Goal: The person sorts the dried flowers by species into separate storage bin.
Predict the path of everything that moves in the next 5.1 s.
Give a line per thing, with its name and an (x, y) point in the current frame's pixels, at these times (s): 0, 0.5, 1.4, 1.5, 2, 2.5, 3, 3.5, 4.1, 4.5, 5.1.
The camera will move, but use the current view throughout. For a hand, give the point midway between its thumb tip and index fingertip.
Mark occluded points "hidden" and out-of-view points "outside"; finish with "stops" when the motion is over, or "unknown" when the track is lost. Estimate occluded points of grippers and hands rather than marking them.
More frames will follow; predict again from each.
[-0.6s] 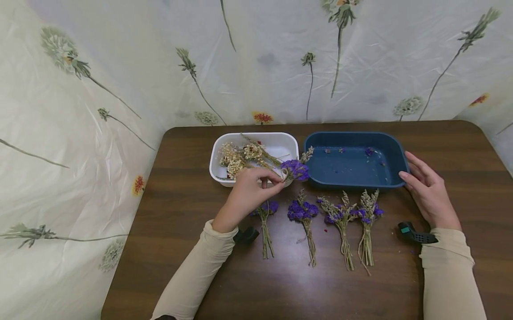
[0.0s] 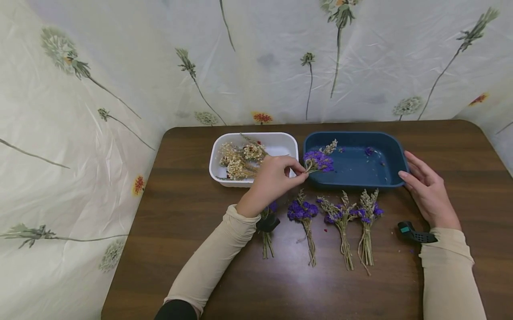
purple dried flower bunch: (313, 164) (322, 157) (332, 153) (333, 152) (334, 153) (338, 157) stops
left hand: (315, 174) (323, 166) (335, 159) (335, 158) (335, 157) (337, 158) (337, 157) (339, 160) (341, 157) (342, 151) (331, 154)

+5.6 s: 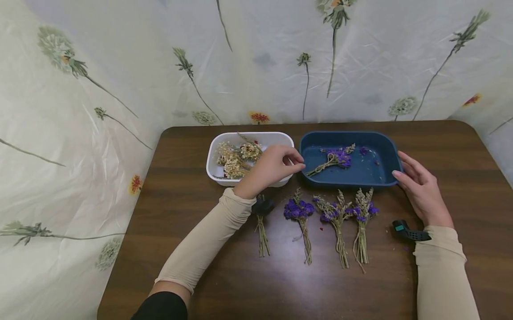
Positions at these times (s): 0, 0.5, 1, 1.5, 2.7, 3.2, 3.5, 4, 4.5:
left hand: (312, 165) (299, 176) (282, 193) (272, 210) (270, 225) (262, 228) (261, 225) (261, 223) (261, 221)

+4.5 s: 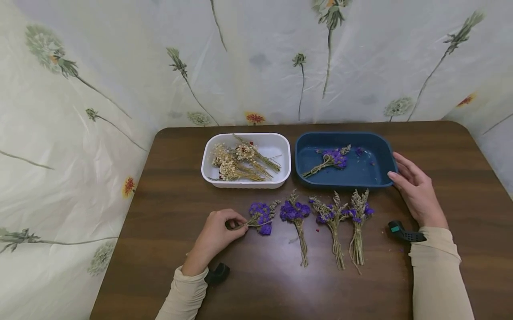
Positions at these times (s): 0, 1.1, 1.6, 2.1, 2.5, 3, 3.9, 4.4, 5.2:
purple dried flower bunch: (253, 221) (258, 214) (262, 208) (270, 199) (277, 191) (288, 182) (308, 164) (319, 160) (336, 153)
left hand: (257, 223) (261, 217) (264, 211) (271, 202) (278, 197) (288, 188) (308, 170) (319, 164) (336, 155)

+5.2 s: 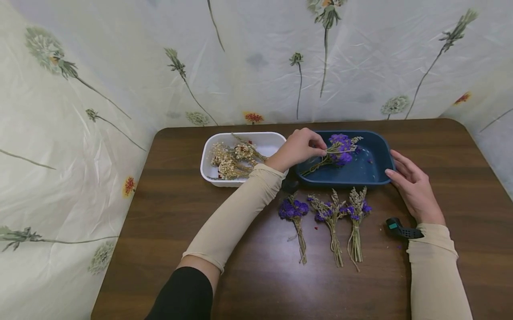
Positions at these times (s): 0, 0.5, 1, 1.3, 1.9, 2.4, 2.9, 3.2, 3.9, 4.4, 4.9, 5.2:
left hand: (334, 153) (336, 151) (334, 154) (333, 156) (334, 157) (335, 153) (325, 152) (319, 152) (312, 172) (311, 202) (309, 225) (308, 230)

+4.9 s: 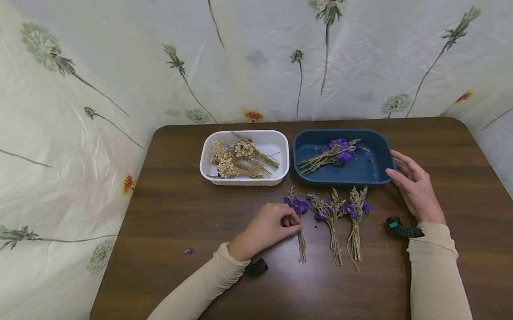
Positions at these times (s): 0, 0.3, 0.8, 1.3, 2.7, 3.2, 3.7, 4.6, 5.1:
purple dried flower bunch: (297, 218) (297, 218) (296, 218) (293, 218) (287, 218) (286, 218) stops
left hand: (309, 224) (308, 229) (305, 228) (302, 227) (287, 220) stops

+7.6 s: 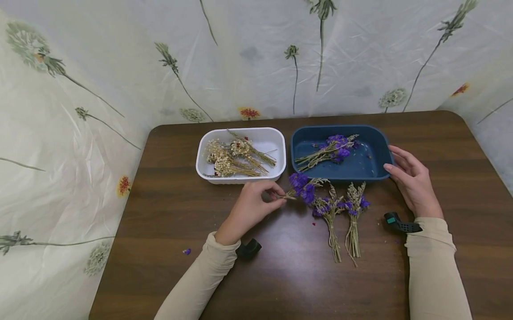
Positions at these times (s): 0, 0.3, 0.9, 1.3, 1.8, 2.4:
purple dried flower bunch: (296, 193) (299, 189) (312, 177) (319, 173) (331, 168) (342, 164)
left hand: (293, 197) (297, 194) (309, 181) (316, 176) (327, 172) (339, 166)

